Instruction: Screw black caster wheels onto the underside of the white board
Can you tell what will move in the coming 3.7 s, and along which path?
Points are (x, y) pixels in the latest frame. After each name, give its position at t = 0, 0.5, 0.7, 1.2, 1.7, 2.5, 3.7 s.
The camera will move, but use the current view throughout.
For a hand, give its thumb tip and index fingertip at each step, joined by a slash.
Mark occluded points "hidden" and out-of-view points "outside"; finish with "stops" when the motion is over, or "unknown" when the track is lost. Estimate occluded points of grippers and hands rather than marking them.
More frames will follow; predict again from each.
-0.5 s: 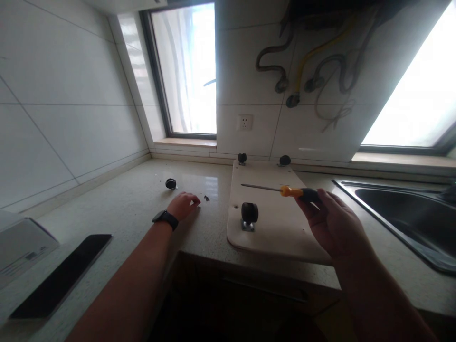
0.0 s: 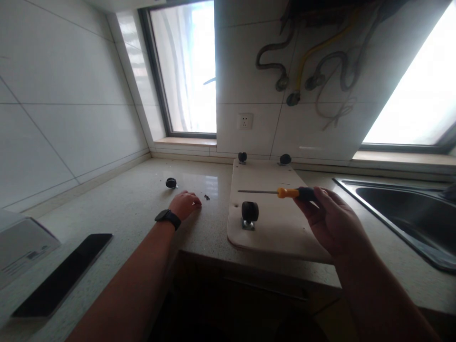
orange and black screwdriver: (288, 193) (287, 194) (287, 193) (294, 192) (296, 193) (299, 196) hidden
small screw: hidden (216, 190) (229, 190) (238, 188) (240, 187) (242, 188) hidden
left hand: (202, 205)/(202, 207) (215, 186)/(214, 188) (225, 185)/(224, 188) (236, 185)/(234, 186) (237, 185)/(236, 185) (239, 188)/(237, 185) unknown
right hand: (315, 188)/(317, 189) (314, 188)/(315, 190) (317, 189)/(319, 191) (328, 188)/(333, 190) (330, 191)/(339, 191) (334, 199)/(351, 195) unknown

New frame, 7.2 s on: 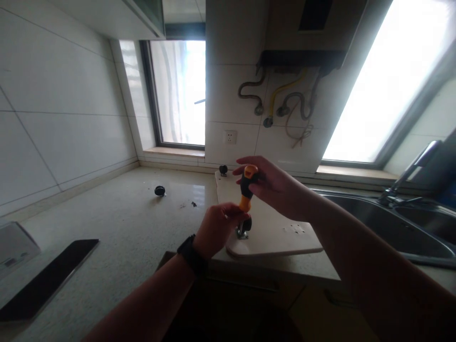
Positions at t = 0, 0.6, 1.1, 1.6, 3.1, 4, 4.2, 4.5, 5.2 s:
right hand: (249, 186)/(236, 166) (255, 181)/(245, 163) (246, 185)/(257, 175) (239, 184)/(249, 173) (252, 183)/(240, 161) (245, 190)/(246, 172) (241, 185)/(264, 179) (251, 188)/(245, 169) (253, 187)/(246, 166)

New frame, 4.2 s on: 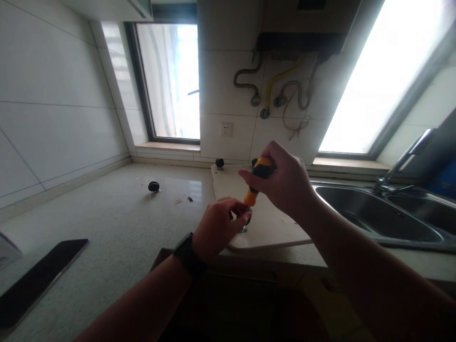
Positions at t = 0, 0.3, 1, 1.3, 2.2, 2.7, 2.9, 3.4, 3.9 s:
orange and black screwdriver: (251, 197) (246, 196) (248, 196) (252, 195) (244, 192) (246, 195) (248, 196) (248, 196) (303, 190)
left hand: (251, 215)/(251, 212) (248, 214)/(251, 212) (249, 212)/(249, 214) (250, 213)/(252, 214) (246, 210)/(249, 213) (247, 212)/(251, 214) (248, 214)/(252, 215) (250, 215)/(252, 215) (240, 204)/(241, 209)
right hand: (239, 174)/(264, 166) (250, 176)/(243, 156) (253, 175)/(244, 153) (244, 172)/(260, 163) (244, 170)/(257, 163) (245, 173)/(247, 156) (241, 174)/(255, 162) (241, 182)/(246, 165) (306, 161)/(316, 152)

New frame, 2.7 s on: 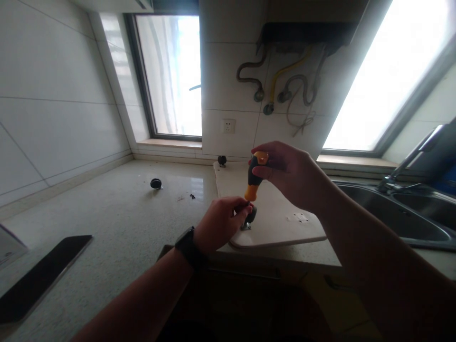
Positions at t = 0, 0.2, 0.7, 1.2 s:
orange and black screwdriver: (251, 192) (252, 193) (253, 193) (310, 188)
left hand: (251, 210)/(255, 211) (252, 211)/(256, 212) (254, 213)/(256, 212) (244, 202)/(244, 206)
right hand: (250, 169)/(251, 152) (246, 171)/(260, 158) (245, 179)/(251, 162) (314, 157)/(325, 148)

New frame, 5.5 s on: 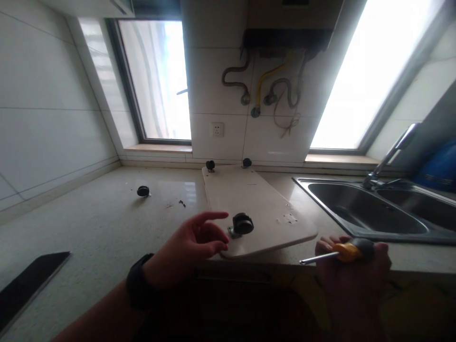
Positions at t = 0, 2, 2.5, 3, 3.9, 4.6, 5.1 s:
orange and black screwdriver: (345, 252) (316, 279) (310, 264) (284, 183) (233, 182) stops
small screw: hidden (233, 251) (230, 248) (232, 213) (226, 222) stops
left hand: (224, 246)/(226, 216) (231, 258)/(234, 249) (230, 251)/(231, 256) (225, 194)/(231, 196) (233, 213)/(236, 214) stops
right hand: (383, 247)/(350, 242) (396, 302)/(354, 279) (358, 267)/(338, 259) (279, 172)/(289, 165) (220, 159)/(234, 165) (218, 163)/(231, 166) (216, 160)/(232, 166)

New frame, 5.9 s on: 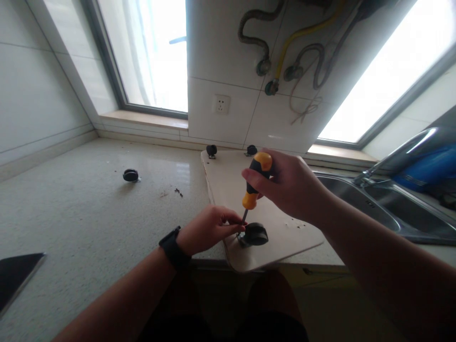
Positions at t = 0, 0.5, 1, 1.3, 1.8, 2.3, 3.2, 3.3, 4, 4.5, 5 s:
orange and black screwdriver: (250, 198) (251, 198) (258, 200) (254, 200) (258, 201) (256, 200) (257, 202) (255, 200) (257, 203) stops
left hand: (247, 230)/(249, 229) (251, 227)/(248, 225) (254, 221)/(257, 214) (254, 222)/(249, 218) (254, 222)/(255, 214) (259, 222)/(247, 216) (261, 220)/(246, 219) (261, 220)/(252, 207) (262, 221)/(243, 219) (257, 222)/(258, 217) (262, 226)/(256, 215)
right hand: (240, 171)/(257, 179) (257, 184)/(255, 158) (267, 183)/(248, 155) (261, 183)/(262, 155) (273, 182)/(262, 150) (268, 179)/(270, 160) (257, 187)/(260, 161) (262, 183)/(265, 161) (268, 184)/(256, 163) (269, 192)/(257, 158) (249, 191)/(263, 166)

